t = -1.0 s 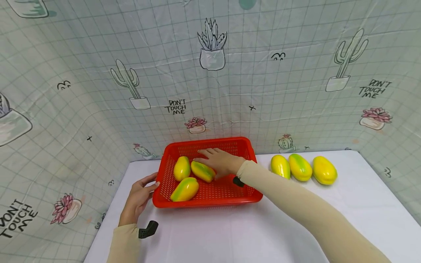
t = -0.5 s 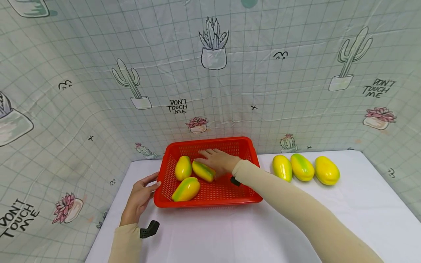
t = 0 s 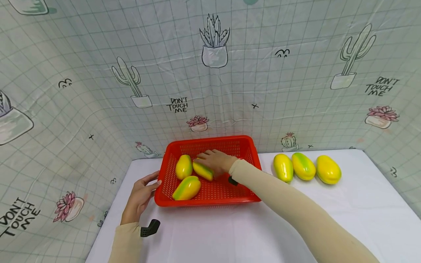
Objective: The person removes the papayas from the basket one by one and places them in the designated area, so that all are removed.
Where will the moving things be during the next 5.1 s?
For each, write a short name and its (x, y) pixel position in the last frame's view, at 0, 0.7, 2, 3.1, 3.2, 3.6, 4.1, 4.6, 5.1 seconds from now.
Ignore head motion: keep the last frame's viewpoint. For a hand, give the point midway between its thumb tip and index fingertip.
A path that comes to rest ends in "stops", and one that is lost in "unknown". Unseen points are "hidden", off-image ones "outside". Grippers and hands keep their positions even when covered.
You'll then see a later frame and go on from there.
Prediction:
yellow-green papaya: (203, 171) (210, 170) (250, 153) (285, 177) (287, 180) (291, 193) (294, 203) stops
right hand: (205, 169) (211, 168) (250, 152) (283, 174) (285, 178) (291, 190) (292, 200) stops

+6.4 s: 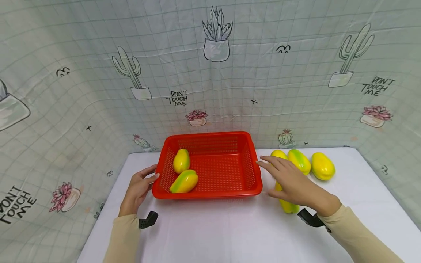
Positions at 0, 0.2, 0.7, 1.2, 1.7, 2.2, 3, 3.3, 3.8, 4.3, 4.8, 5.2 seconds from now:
right hand: (261, 176) (244, 174) (216, 167) (198, 169) (193, 172) (187, 178) (186, 182) (186, 181) (193, 175) (190, 183) (192, 186) (194, 186)

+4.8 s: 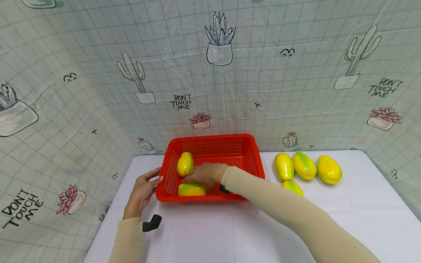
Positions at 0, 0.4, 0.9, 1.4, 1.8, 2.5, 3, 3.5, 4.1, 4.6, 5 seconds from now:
yellow-green papaya: (192, 190) (195, 189) (197, 188) (206, 180) (216, 170) (234, 162) (248, 158) (263, 156) (288, 164) (309, 171) (322, 181)
right hand: (195, 189) (197, 189) (200, 187) (207, 179) (216, 169) (233, 163) (246, 159) (260, 156) (285, 165) (307, 172) (319, 181)

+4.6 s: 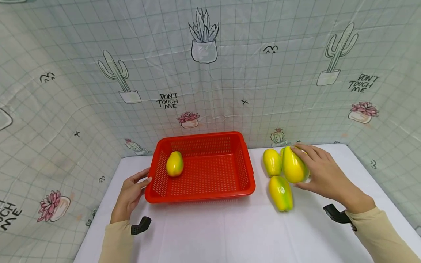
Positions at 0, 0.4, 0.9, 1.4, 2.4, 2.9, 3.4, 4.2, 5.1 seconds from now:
yellow-green papaya: (295, 165) (306, 174) (308, 187) (308, 191) (301, 188) stops
right hand: (293, 167) (305, 175) (306, 187) (305, 192) (298, 189) (300, 185) (287, 171) (256, 161) (215, 156)

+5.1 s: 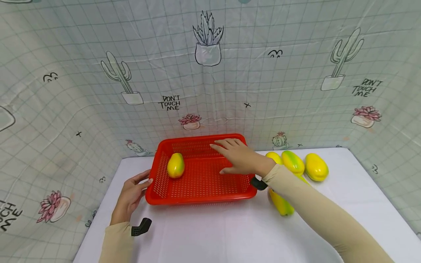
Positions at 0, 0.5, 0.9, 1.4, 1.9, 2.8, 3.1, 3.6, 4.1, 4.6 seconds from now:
yellow-green papaya: (176, 165) (176, 165) (176, 165) (176, 165) (175, 165) (176, 168) (175, 172) (181, 174) (203, 163) (218, 162)
right hand: (217, 159) (200, 159) (192, 160) (183, 162) (179, 163) (177, 166) (177, 171) (183, 173) (202, 161) (217, 162)

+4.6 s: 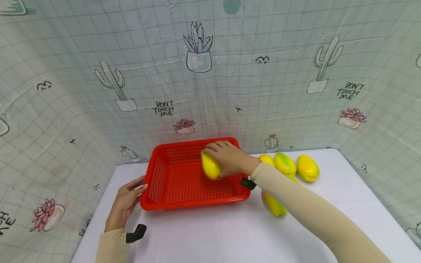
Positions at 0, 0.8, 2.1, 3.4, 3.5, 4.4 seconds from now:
yellow-green papaya: (211, 165) (233, 161) (288, 166) (322, 187) (324, 189) (319, 197)
right hand: (211, 165) (233, 162) (289, 167) (322, 187) (324, 188) (318, 196)

